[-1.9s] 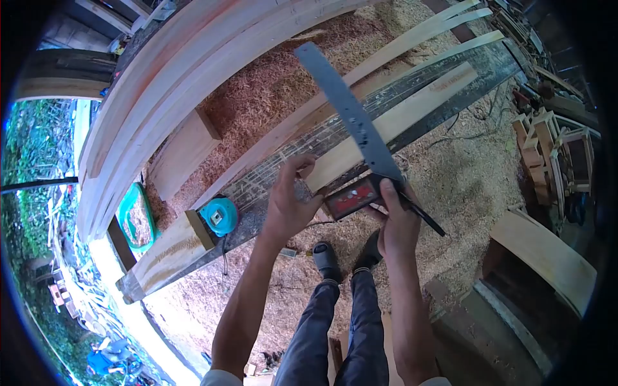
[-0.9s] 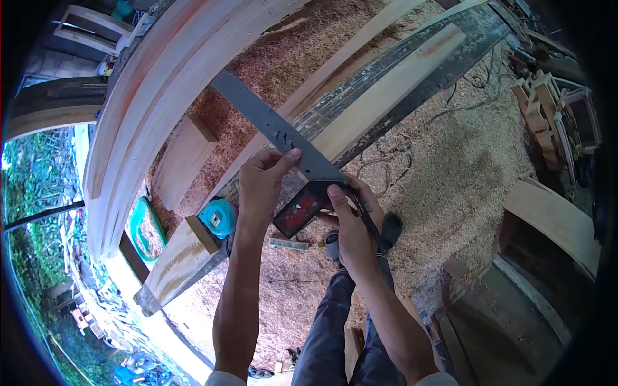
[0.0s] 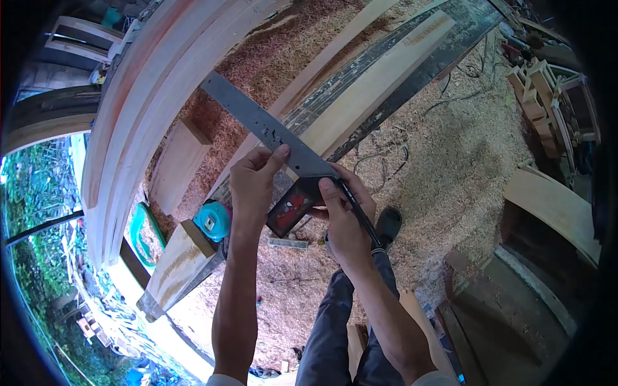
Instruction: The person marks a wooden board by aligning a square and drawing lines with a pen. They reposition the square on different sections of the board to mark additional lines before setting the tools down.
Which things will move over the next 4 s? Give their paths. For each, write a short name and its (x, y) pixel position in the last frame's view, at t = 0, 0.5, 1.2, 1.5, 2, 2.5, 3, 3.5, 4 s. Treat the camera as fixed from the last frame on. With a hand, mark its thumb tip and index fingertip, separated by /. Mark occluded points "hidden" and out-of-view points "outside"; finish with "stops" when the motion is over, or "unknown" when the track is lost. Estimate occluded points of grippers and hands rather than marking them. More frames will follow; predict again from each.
black pen: (361, 214) (365, 214) (357, 217) (370, 212) (368, 212) (395, 201) (356, 100) (353, 205) (358, 216)
short pale wooden board: (371, 87) (371, 87) (371, 87) (371, 87) (371, 87) (371, 87) (372, 79) (360, 93) (358, 90)
left hand: (284, 149)/(284, 159) (287, 149)/(286, 159) (282, 148)/(259, 142) (287, 151)/(282, 143) (301, 154)/(287, 147) (302, 158)/(286, 148) (303, 157)/(286, 147) (300, 162)/(292, 156) (301, 163)/(281, 160)
right hand: (325, 179)/(323, 166) (330, 181)/(328, 171) (323, 179)/(324, 168) (325, 182)/(331, 172) (320, 183)/(327, 171) (360, 173)/(362, 162) (317, 113)/(315, 117) (331, 217)/(337, 173) (323, 200)/(336, 173)

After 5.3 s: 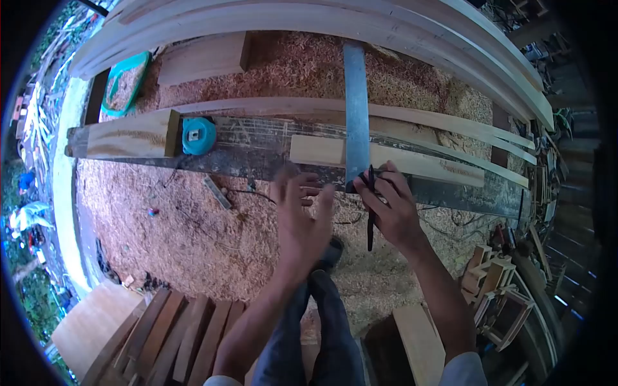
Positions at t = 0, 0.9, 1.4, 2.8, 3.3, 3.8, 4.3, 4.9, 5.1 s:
metal try square with black and red handle: (357, 140) (364, 124) (356, 145) (331, 144) stops
black pen: (371, 208) (404, 163) (382, 150) (374, 164) (372, 164) (333, 108) stops
short pale wooden board: (398, 160) (380, 156) (360, 155) (348, 158) stops
left hand: (322, 190)/(307, 174) (338, 178)/(347, 184) (365, 186)/(358, 184) (345, 181)/(334, 174) stops
right hand: (367, 197)/(358, 180) (392, 160)/(389, 132) (377, 161)/(350, 140) (379, 159)/(343, 149) (366, 158)/(337, 146) (319, 125)/(321, 133) (314, 137)/(318, 139) (314, 133)/(320, 139) (314, 130)/(319, 135)

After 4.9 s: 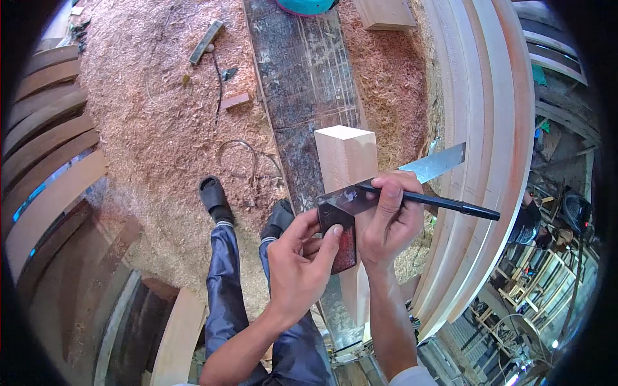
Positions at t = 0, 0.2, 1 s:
black pen: (430, 200) (431, 202) (446, 214)
right hand: (393, 182)/(379, 184) (397, 180)/(383, 181) (411, 181)/(404, 177)

